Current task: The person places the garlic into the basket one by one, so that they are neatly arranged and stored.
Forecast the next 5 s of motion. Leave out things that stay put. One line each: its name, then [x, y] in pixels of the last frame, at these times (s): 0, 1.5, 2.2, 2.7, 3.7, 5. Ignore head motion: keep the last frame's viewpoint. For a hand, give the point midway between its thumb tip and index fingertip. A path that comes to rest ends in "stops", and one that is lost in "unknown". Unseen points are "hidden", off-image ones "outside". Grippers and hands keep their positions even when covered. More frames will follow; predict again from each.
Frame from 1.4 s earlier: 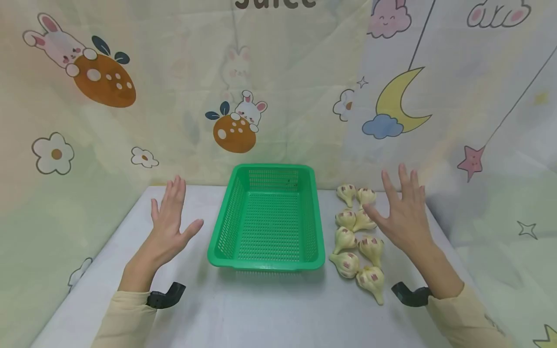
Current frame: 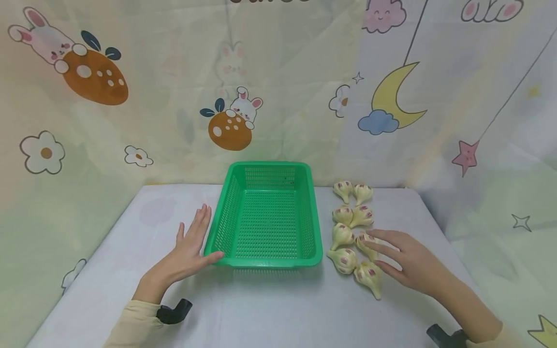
garlic bulb: [367, 276] [367, 276] [365, 272] [366, 271] [367, 262] [365, 235]
right hand: [372, 255] [369, 278] [367, 275] [369, 274] [375, 264] [378, 237]

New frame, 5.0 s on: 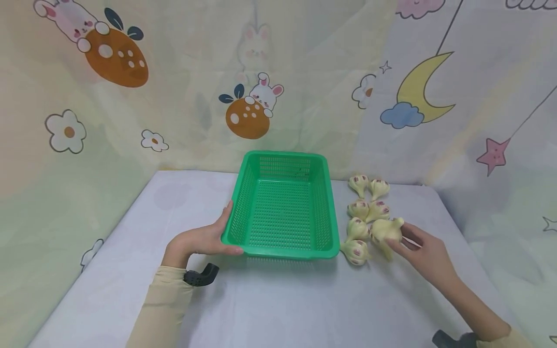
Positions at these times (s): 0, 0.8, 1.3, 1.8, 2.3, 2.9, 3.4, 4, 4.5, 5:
garlic bulb: [386, 231] [365, 213] [348, 199] [336, 182] [326, 174] [306, 166] [294, 166] [289, 168] [282, 169] [274, 176]
right hand: [398, 234] [376, 217] [360, 198] [344, 181] [333, 171] [313, 163] [299, 163] [294, 166] [288, 167] [280, 175]

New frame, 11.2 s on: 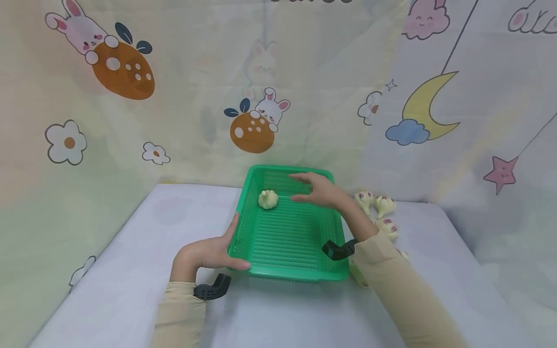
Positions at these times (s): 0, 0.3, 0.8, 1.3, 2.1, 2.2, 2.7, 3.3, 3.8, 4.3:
right hand: [292, 187] [305, 189] [321, 197] [333, 202] [344, 213] [346, 214] [357, 219] [362, 248] [363, 264] [367, 274]

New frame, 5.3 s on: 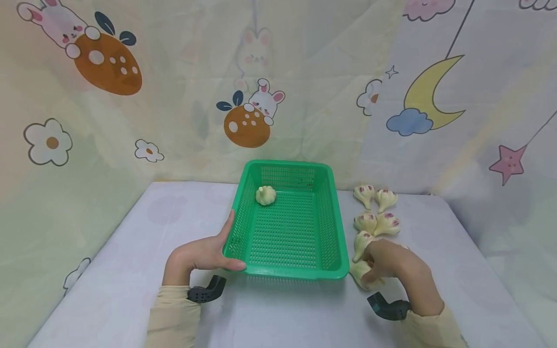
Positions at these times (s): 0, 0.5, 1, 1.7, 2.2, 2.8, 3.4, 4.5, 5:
garlic bulb: [365, 275] [365, 276] [366, 269] [366, 259] [364, 247] [364, 226] [359, 216] [323, 193] [305, 183]
right hand: [372, 281] [372, 281] [369, 275] [368, 265] [365, 252] [369, 226] [363, 218] [326, 194] [307, 183]

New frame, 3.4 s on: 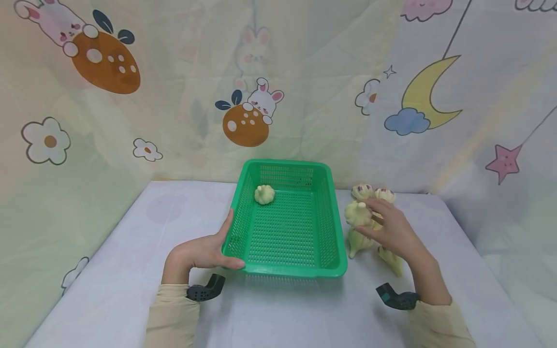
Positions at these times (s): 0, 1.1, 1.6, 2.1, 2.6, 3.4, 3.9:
garlic bulb: [358, 215] [322, 192] [304, 182] [297, 182] [290, 187] [286, 189] [283, 189]
right hand: [361, 217] [325, 193] [305, 183] [298, 182] [294, 185] [289, 188] [287, 189]

